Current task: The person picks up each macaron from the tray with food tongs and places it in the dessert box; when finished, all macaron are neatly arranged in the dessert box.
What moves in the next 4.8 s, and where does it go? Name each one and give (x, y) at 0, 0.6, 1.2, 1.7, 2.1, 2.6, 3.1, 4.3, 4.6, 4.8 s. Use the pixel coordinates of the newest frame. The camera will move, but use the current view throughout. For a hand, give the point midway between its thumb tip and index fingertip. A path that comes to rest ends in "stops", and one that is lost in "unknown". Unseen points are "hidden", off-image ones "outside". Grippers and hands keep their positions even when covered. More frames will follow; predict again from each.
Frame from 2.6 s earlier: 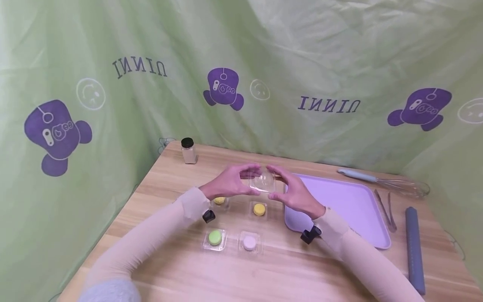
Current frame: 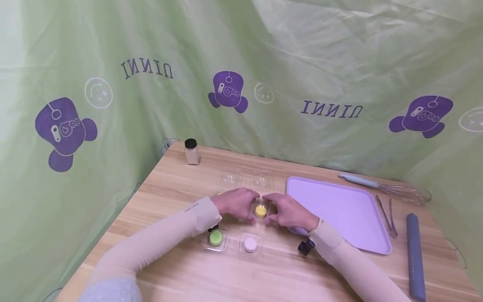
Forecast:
clear plastic dome lid: (230, 178) (230, 178) (230, 178) (230, 178) (229, 178) (229, 175) (228, 168) (231, 167) (227, 168) (219, 172)
left hand: (258, 211) (256, 201) (227, 155) (223, 168) (225, 173) (225, 175) (224, 164) (234, 162) (231, 167) (224, 172)
right hand: (265, 210) (267, 202) (260, 158) (237, 171) (235, 176) (234, 176) (231, 167) (241, 163) (239, 166) (240, 168)

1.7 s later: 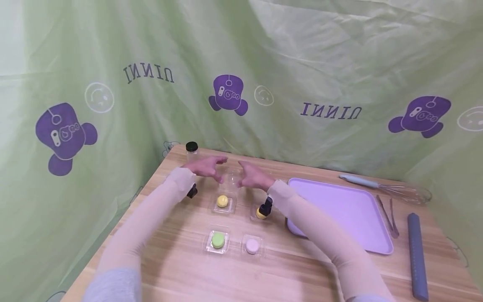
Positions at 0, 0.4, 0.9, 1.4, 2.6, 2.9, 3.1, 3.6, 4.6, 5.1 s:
clear plastic dome lid: (230, 180) (230, 180) (230, 177) (230, 170) (232, 169) (228, 170) (220, 175) (224, 202) (218, 234) (218, 237)
left hand: (224, 169) (226, 175) (226, 177) (225, 166) (235, 164) (232, 169) (226, 174) (223, 204) (215, 234) (213, 237)
right hand: (238, 172) (236, 177) (235, 178) (232, 169) (242, 165) (240, 168) (241, 170) (231, 206) (224, 235) (224, 238)

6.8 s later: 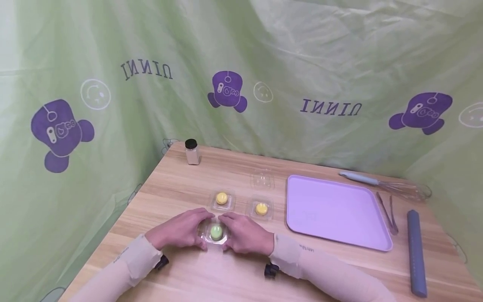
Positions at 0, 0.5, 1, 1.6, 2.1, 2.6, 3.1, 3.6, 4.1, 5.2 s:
clear plastic dome lid: (263, 179) (263, 179) (263, 179) (263, 179) (263, 179) (264, 178) (262, 176) (263, 173) (262, 163) (254, 172)
left hand: (210, 234) (210, 234) (209, 221) (236, 150) (257, 162) unknown
right hand: (220, 235) (220, 235) (223, 226) (258, 155) (275, 163) (271, 175) (267, 178) (267, 176) (272, 160) (264, 171)

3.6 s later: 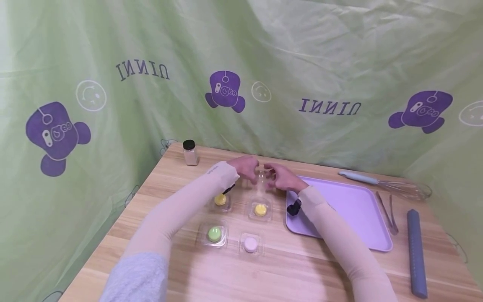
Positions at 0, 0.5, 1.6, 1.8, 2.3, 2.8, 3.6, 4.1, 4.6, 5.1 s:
clear plastic dome lid: (262, 174) (260, 164) (252, 173) (250, 174) (249, 180) (254, 205) (251, 238) (250, 243) (251, 244) (255, 243)
left hand: (256, 177) (258, 151) (254, 174) (250, 175) (247, 182) (252, 205) (249, 237) (246, 247) (245, 251) (251, 250)
right hand: (266, 176) (270, 160) (262, 172) (260, 172) (266, 174) (262, 205) (257, 238) (255, 245) (256, 247) (260, 245)

